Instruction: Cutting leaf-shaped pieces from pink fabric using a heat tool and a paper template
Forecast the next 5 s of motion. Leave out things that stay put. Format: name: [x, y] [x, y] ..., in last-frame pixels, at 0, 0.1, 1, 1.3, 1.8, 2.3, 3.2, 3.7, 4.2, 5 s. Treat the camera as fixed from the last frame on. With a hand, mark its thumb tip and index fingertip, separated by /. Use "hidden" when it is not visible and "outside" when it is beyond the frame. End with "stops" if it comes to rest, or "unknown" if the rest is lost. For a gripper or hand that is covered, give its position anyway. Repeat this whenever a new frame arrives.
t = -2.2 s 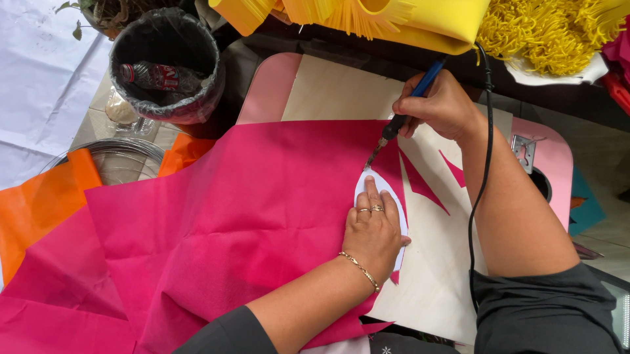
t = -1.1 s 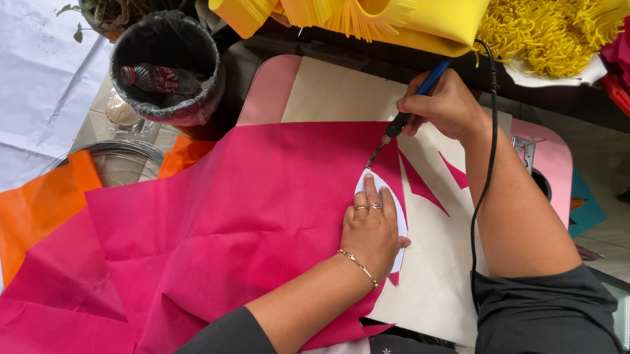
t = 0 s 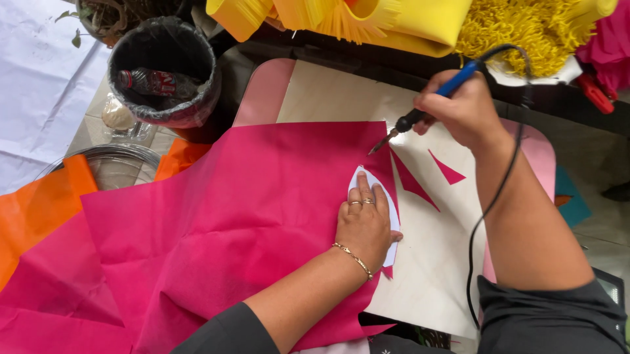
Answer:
blue-handled soldering iron: [430, 104] [465, 115] [531, 178] [521, 183] [515, 185] stops
white leaf-shaped paper template: [378, 209] [378, 209] [378, 209] [378, 209] [378, 209] [370, 211] [402, 257] [451, 254] [409, 256] [367, 284]
leaf-shaped pink fabric piece: hidden hidden hidden hidden hidden hidden [400, 263] [447, 285] [416, 235] [399, 288]
left hand: [399, 237]/[374, 186] [398, 236]/[375, 185] [391, 233]/[378, 191] [392, 231]/[378, 192] [390, 231]/[377, 191] [330, 202]/[324, 173] [329, 212]/[325, 176] [345, 226]/[338, 190] [344, 225]/[339, 189] [385, 300]/[392, 298]
right hand: [414, 100]/[425, 107] [448, 106]/[450, 112] [552, 183]/[529, 185] [532, 187]/[514, 187] [453, 225]/[447, 208] [371, 230]/[372, 207] [393, 338]/[400, 281] [495, 319]/[507, 299] [456, 262]/[460, 259] outside/[434, 332]

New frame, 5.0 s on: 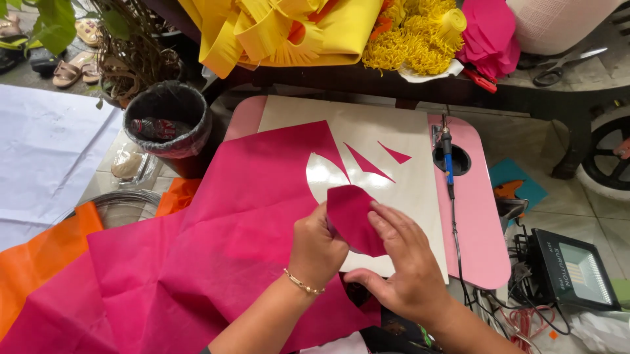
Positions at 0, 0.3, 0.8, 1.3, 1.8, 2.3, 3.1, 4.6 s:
white leaf-shaped paper template: [333, 224] [360, 234] [314, 230] [298, 218] [317, 228] [318, 228] [385, 220] [438, 194]
large pink fabric sheet: [222, 241] [222, 241] [222, 241] [222, 241] [222, 241] [222, 241] [222, 241] [235, 211]
leaf-shaped pink fabric piece: [355, 218] [368, 204] [468, 117] outside [489, 25] [489, 25] hidden hidden
left hand: [345, 225]/[348, 219] [350, 215]/[338, 232] [307, 219]/[300, 195] [291, 219]/[298, 211] [309, 215]/[301, 195] [311, 217]/[300, 199] [298, 244]/[303, 217] [325, 211]/[308, 182]
right hand: [344, 277]/[371, 215] [398, 220]/[398, 207] [483, 120]/[491, 100] outside [485, 72]/[501, 41] [418, 307]/[416, 289] [387, 254]/[397, 239] [453, 217]/[443, 213]

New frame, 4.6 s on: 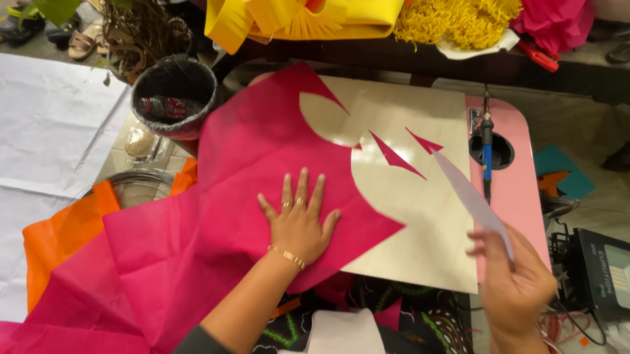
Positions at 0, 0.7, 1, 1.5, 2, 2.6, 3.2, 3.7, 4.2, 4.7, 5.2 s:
white leaf-shaped paper template: [472, 202] [341, 191] [346, 192] [349, 193] [353, 194] stops
left hand: [339, 210]/[321, 176] [351, 208]/[343, 174] [362, 211]/[354, 177] [374, 216]/[363, 176] [363, 216]/[335, 172] [365, 213]/[339, 173] [362, 209]/[341, 172] [359, 206]/[341, 171] [357, 206]/[341, 170] [377, 213]/[352, 176] [381, 213]/[355, 170]
right hand: [490, 232]/[478, 226] [401, 220]/[385, 208] [402, 219]/[389, 215] [407, 215]/[403, 192] [384, 228]/[380, 215] [412, 214]/[411, 195] [405, 220]/[394, 209] stops

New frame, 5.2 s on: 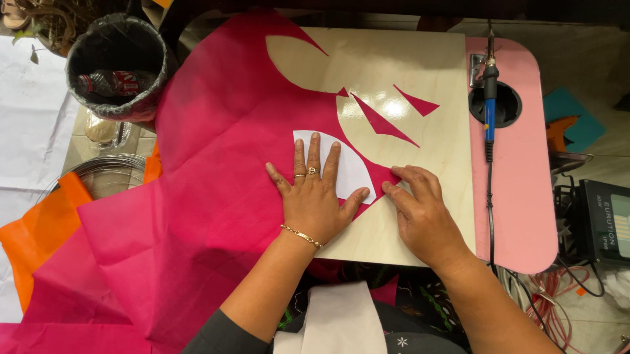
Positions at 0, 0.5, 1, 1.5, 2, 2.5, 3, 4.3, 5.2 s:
blue-handled soldering iron: [490, 98] [490, 98] [490, 98] [490, 98] [489, 100] [499, 100] [586, 151] [370, 111] [364, 112]
left hand: [366, 192]/[335, 144] [366, 193]/[337, 143] [366, 193]/[333, 144] [367, 190]/[331, 144] [365, 191]/[330, 144] [348, 183]/[330, 145] [351, 184]/[331, 145] [357, 189]/[331, 145] [358, 188]/[331, 143]
right hand: [394, 196]/[383, 185] [393, 196]/[383, 185] [392, 196]/[382, 185] [537, 154]/[516, 134] [503, 138]/[480, 130] [513, 128]/[497, 126] [584, 164]/[610, 186] [393, 115]/[395, 110] [384, 117]/[387, 113]

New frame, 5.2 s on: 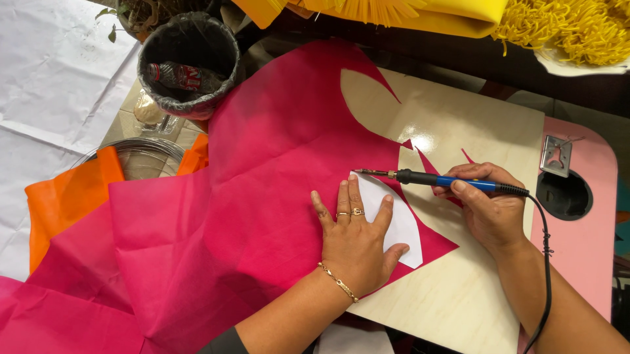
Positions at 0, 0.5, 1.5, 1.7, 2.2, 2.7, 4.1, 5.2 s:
blue-handled soldering iron: [441, 181] [438, 181] [445, 184] [446, 185] [447, 185] [455, 188] [471, 199] [486, 226]
right hand: [455, 186]/[459, 182] [453, 186]/[457, 182] [457, 188]/[464, 187] [458, 188]/[464, 186] [462, 189]/[469, 186] [470, 193]/[475, 190] [481, 205]/[485, 200] [488, 234]/[495, 227]

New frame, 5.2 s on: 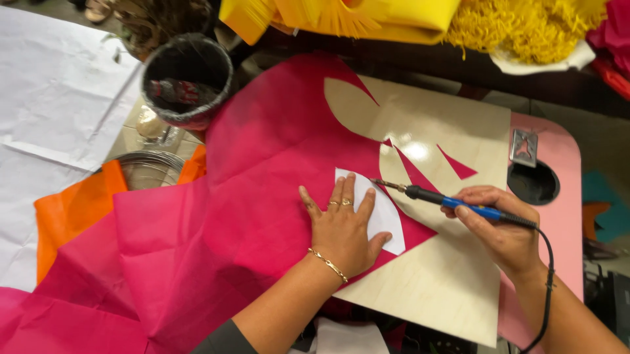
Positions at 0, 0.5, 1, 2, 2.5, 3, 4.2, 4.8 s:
blue-handled soldering iron: [448, 202] [448, 204] [451, 209] [457, 223] [459, 231] [462, 237] [464, 256] [466, 264]
left hand: [388, 235]/[370, 189] [388, 235]/[369, 189] [388, 234]/[371, 188] [390, 234]/[373, 186] [391, 234]/[373, 187] [391, 235]/[375, 187] [388, 235]/[381, 192] [388, 236]/[384, 197]
right hand: [456, 213]/[462, 207] [457, 216]/[463, 212] [459, 220]/[464, 215] [464, 236]/[470, 230] [467, 246]/[473, 241] [468, 252]/[474, 247] [463, 264]/[474, 259] [464, 273]/[474, 268]

